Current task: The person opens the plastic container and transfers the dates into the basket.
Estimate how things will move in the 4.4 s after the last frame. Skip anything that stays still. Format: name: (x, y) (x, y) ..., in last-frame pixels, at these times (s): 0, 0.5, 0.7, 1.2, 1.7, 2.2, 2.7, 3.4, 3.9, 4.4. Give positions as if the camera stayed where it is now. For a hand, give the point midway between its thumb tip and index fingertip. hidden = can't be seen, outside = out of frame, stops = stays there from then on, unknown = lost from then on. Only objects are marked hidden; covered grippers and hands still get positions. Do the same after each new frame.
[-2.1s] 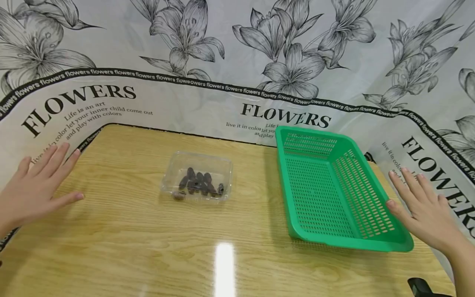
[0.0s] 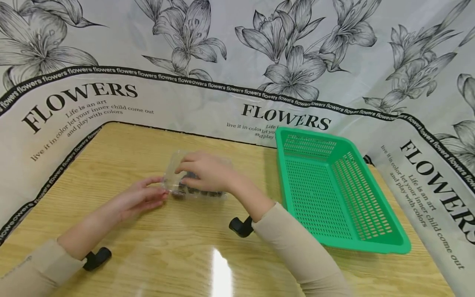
right hand: (187, 177) (172, 184) (170, 187) (168, 189) (170, 186) (172, 183) (172, 185) (173, 185) (172, 186) (171, 179)

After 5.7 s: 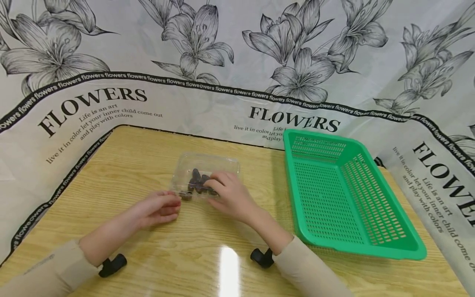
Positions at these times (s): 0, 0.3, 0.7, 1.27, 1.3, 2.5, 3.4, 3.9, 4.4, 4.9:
left hand: (189, 198) (204, 202) (220, 206) (225, 201) stops
right hand: (213, 192) (224, 193) (232, 194) (233, 194) (233, 194) (227, 193) (226, 191) (226, 192) (225, 188) (226, 188)

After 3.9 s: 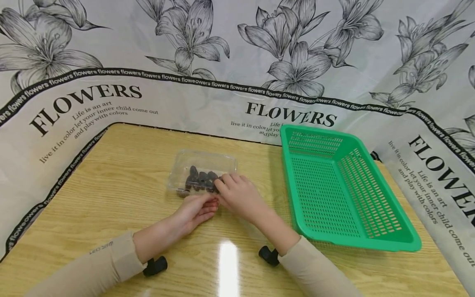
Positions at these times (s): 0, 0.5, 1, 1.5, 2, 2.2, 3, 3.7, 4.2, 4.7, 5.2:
left hand: (224, 196) (224, 196) (224, 196) (224, 196) (224, 197) (225, 197) (226, 197) (225, 196) (226, 197) (208, 185) (180, 167)
right hand: (224, 189) (223, 184) (223, 185) (223, 184) (226, 185) (226, 183) (240, 149) (246, 151) (251, 153) (249, 152) (227, 158)

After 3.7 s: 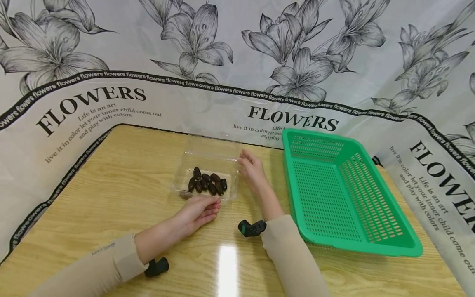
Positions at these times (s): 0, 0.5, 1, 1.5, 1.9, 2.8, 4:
dark brown date: (215, 177) (215, 177) (215, 177) (215, 177) (215, 177) (212, 176) (235, 144)
left hand: (227, 199) (228, 200) (210, 187) (182, 169) (186, 171) stops
right hand: (248, 154) (253, 156) (251, 154) (229, 161) (223, 173) (223, 173) (242, 143)

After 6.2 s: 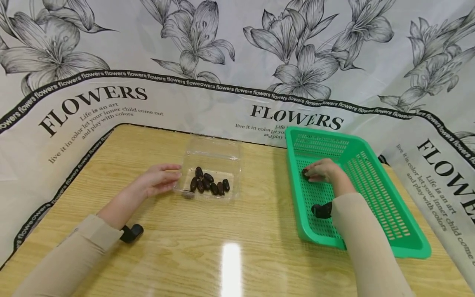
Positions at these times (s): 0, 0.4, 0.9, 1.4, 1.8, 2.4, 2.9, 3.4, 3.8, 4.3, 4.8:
dark brown date: (209, 177) (209, 177) (209, 177) (209, 177) (209, 177) (209, 177) (207, 177) (205, 176) (206, 171) (226, 150) (273, 139)
right hand: (312, 172) (313, 169) (308, 144) (270, 140) (234, 156) (219, 172) (221, 176) (214, 176) (214, 170) (233, 148) (280, 136)

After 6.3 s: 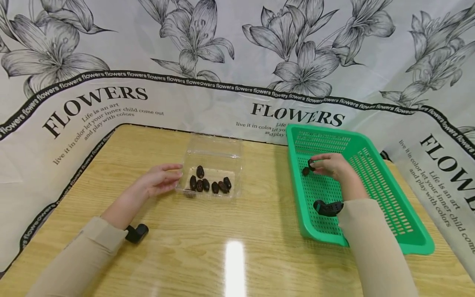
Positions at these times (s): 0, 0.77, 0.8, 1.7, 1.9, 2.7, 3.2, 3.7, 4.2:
right hand: (317, 162) (320, 169) (320, 169) (287, 141) (266, 142) (213, 167) (208, 172) (209, 174) (204, 173)

